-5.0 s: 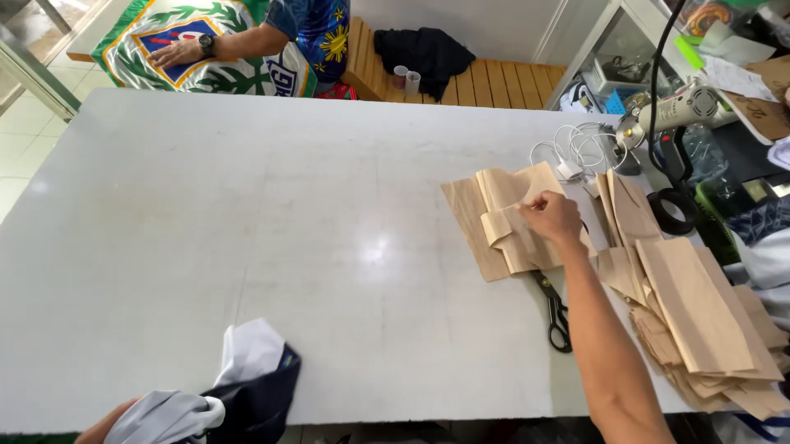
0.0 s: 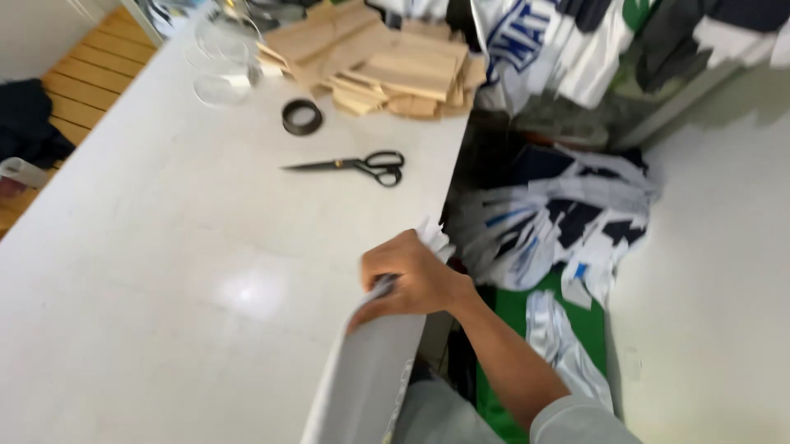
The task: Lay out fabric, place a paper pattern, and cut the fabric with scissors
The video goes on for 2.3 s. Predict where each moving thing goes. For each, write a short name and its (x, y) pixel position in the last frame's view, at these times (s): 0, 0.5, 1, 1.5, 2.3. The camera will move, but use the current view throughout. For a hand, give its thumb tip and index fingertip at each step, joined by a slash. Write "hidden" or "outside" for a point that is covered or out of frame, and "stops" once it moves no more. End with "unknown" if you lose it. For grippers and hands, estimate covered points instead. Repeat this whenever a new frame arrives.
grey printed jersey fabric: (368, 370) (414, 413) outside (218, 400) outside
right hand: (352, 332)/(372, 298) (451, 369)/(452, 362) (231, 236)/(201, 198) (351, 242)/(356, 207) (333, 219)/(347, 203)

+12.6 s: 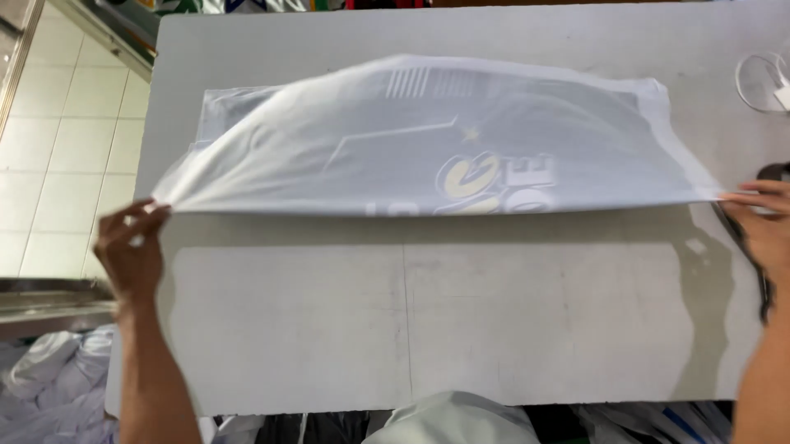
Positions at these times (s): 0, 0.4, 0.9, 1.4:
grey printed jersey fabric: (432, 148) (433, 211) (432, 232) (433, 237)
left hand: (163, 214)/(163, 208) (197, 295)/(195, 286) (158, 292)/(135, 277) (260, 191)/(222, 175)
right hand: (707, 199)/(716, 186) (680, 277)/(685, 266) (719, 271)/(713, 257) (635, 182)/(655, 166)

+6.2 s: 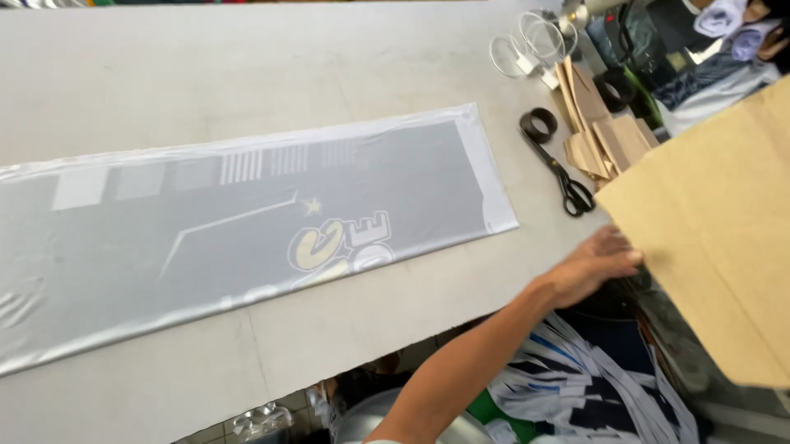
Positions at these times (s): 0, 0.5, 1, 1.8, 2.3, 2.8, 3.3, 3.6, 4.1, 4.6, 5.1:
brown paper pattern marked M M: (716, 234) (616, 250) (401, 194) (252, 243) (241, 249) (232, 248) (264, 214) (299, 209) (295, 213) (300, 218) (307, 215)
left hand: (636, 256)/(634, 221) (511, 244)/(507, 240) (169, 216)/(166, 230) (95, 251)/(81, 276) (96, 261)/(93, 263) (71, 263)/(66, 273) (77, 247)/(71, 258) (132, 236)/(124, 248) (137, 240)/(126, 248) (147, 242)/(134, 247) (154, 241)/(140, 247)

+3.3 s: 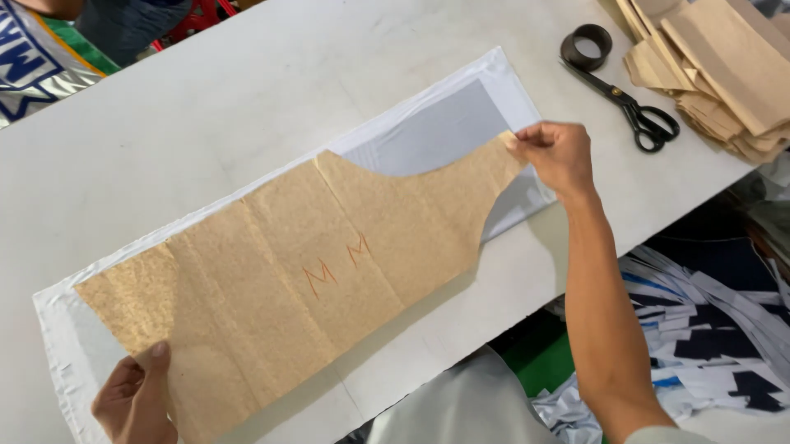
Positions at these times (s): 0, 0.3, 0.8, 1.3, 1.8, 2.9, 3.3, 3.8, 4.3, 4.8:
brown paper pattern marked M M: (309, 271) (341, 249) (338, 252) (344, 254) (350, 249) stops
left hand: (164, 344)/(163, 353) (204, 318)/(201, 328) (209, 318)/(203, 326) (219, 316)/(209, 321) stops
right hand: (507, 145)/(513, 142) (511, 131)/(519, 130) (499, 144)/(511, 146) (496, 148)/(513, 149) (500, 144)/(520, 146) (501, 149)/(526, 147) (504, 149)/(531, 147) stops

